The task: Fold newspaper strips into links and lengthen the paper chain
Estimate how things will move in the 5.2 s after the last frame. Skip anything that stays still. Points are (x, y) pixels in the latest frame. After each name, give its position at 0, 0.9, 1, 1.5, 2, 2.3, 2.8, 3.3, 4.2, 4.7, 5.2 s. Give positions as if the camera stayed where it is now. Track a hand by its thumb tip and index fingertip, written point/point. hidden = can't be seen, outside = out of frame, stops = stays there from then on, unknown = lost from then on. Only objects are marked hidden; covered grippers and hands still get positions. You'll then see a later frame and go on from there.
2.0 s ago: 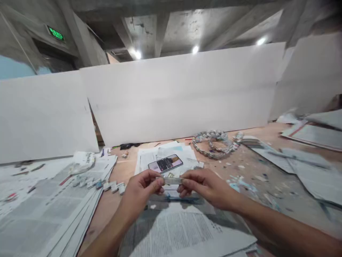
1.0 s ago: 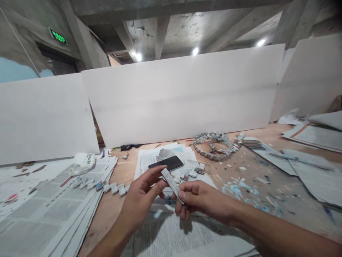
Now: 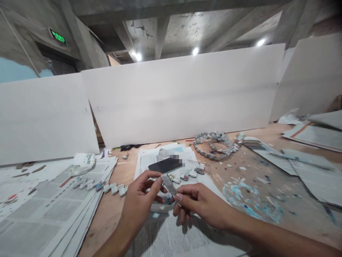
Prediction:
folded newspaper strip: (170, 186) (168, 184) (169, 184) (169, 187) (173, 185) (175, 194) (173, 182) (174, 184) (177, 181) (170, 186) (169, 187)
left hand: (164, 178)/(162, 178) (161, 174)/(161, 180) (162, 175)/(162, 179) (161, 178)/(161, 181) (168, 188)/(170, 184) (174, 194)/(174, 201) (161, 182)/(159, 189) (167, 183)/(167, 187) (174, 190)/(174, 189) (172, 182)/(174, 182) (171, 184)/(170, 179)
right hand: (175, 194)/(174, 211) (176, 192)/(177, 207) (175, 193)/(178, 208) (179, 195)/(179, 209) (183, 190)/(181, 197) (179, 198)/(178, 204) (186, 177)/(184, 178) (184, 182)/(186, 190) (189, 167)/(181, 173) (183, 180)/(180, 173) (181, 201)/(175, 197)

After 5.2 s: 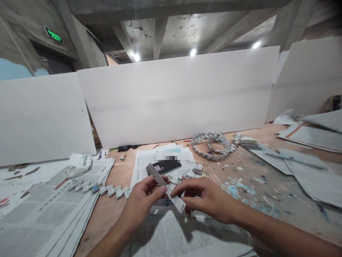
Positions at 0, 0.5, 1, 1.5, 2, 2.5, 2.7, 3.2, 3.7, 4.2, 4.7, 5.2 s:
folded newspaper strip: (166, 188) (159, 179) (155, 181) (159, 180) (160, 181) (158, 180) (158, 181) (158, 180) (157, 181) (154, 184) stops
left hand: (168, 186)/(168, 180) (164, 182)/(164, 176) (170, 186)/(166, 182) (171, 186)/(170, 181) (170, 184)/(172, 181) (170, 184)/(172, 182) (170, 183)/(173, 182) (170, 183)/(173, 180) (175, 191)/(175, 183) (170, 185)/(171, 187) (168, 186)/(169, 187) (168, 185)/(174, 191)
right hand: (178, 203)/(172, 198) (177, 195)/(174, 198) (177, 202)/(172, 203) (175, 196)/(179, 202) (176, 197)/(174, 191) (175, 197)/(174, 202) (175, 198)/(178, 202) (175, 193)/(179, 202) (174, 195)/(180, 195) (175, 197)/(178, 190) (176, 193)/(178, 194) (174, 192)/(176, 185)

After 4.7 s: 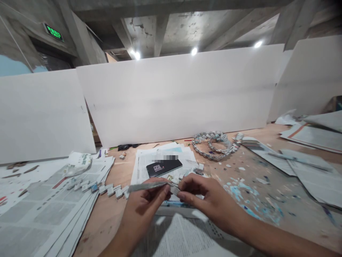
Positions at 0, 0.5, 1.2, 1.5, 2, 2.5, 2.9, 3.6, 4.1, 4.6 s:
left hand: (170, 187)/(170, 187) (170, 185)/(176, 192) (170, 182)/(169, 186) (168, 184)/(168, 190) (172, 184)/(170, 189) (169, 182)/(167, 190) (172, 184)/(168, 193) (172, 185)/(168, 190) (170, 184)/(172, 202) (170, 185)/(175, 205)
right hand: (178, 194)/(180, 195) (175, 192)/(178, 185) (180, 181)/(178, 174) (177, 188)/(176, 180) (180, 184)/(179, 187) (179, 189)/(181, 188) (180, 185)/(186, 192) (180, 187)/(181, 194) (182, 174)/(185, 198) (180, 187)/(186, 208)

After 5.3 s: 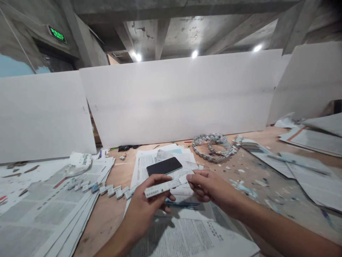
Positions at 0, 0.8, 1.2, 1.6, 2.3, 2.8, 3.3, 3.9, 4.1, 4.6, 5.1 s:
folded newspaper strip: (168, 186) (171, 202) (176, 201) (176, 198) (184, 188) (186, 186) (185, 185) (184, 186) stops
left hand: (172, 188)/(171, 180) (183, 202)/(183, 197) (185, 207)/(184, 197) (178, 204)/(183, 196) (174, 199)/(184, 204) (174, 199)/(180, 205) (180, 199)/(176, 201) (178, 196)/(177, 201) (178, 195)/(176, 203) (178, 195)/(175, 204) (179, 195)/(174, 205)
right hand: (186, 177)/(193, 188) (182, 178)/(191, 194) (183, 175)/(192, 194) (185, 173)/(194, 190) (187, 169)/(199, 184) (188, 174)/(193, 188) (186, 175)/(189, 188) (184, 181)/(186, 191) (184, 180)/(187, 191) (184, 181)/(190, 193) (183, 182)/(190, 195)

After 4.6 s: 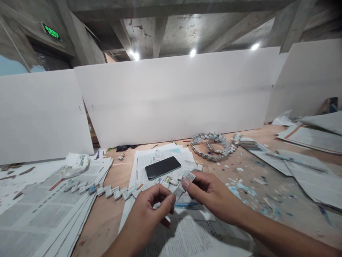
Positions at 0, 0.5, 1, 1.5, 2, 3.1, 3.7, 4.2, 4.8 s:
folded newspaper strip: (182, 188) (181, 188) (181, 184) (175, 189) (172, 188) (171, 190) (170, 187) (172, 190) (179, 192)
left hand: (176, 195)/(174, 205) (178, 196)/(172, 206) (175, 193)/(172, 204) (168, 188)/(166, 201) (167, 189)/(165, 184) (166, 186)/(163, 185) (160, 180)/(163, 182) (166, 181)/(164, 191) (168, 183)/(165, 194)
right hand: (182, 181)/(188, 194) (181, 182)/(188, 195) (182, 182)/(179, 187) (180, 187)/(185, 194) (176, 194)/(181, 201) (174, 197)/(178, 203) (176, 195)/(180, 201) (175, 197)/(175, 204) (176, 196)/(175, 201)

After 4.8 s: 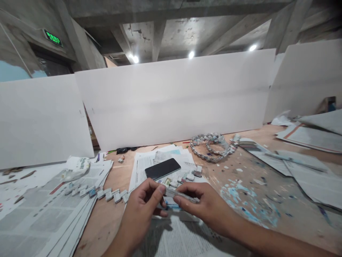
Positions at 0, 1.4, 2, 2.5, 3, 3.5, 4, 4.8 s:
folded newspaper strip: (177, 194) (176, 195) (170, 190) (168, 193) (164, 190) (170, 193) stops
left hand: (166, 185)/(164, 196) (174, 192)/(167, 202) (166, 187)/(162, 187) (168, 187)/(168, 197) (171, 192)/(167, 201) (177, 204)/(178, 201) (172, 196)/(179, 200) (171, 195)/(172, 191)
right hand: (174, 198)/(174, 203) (174, 197)/(176, 204) (181, 201)/(170, 190) (184, 209)/(165, 200) (181, 205)/(168, 206) (179, 203)/(175, 204) (176, 196)/(176, 193) (177, 199)/(175, 196)

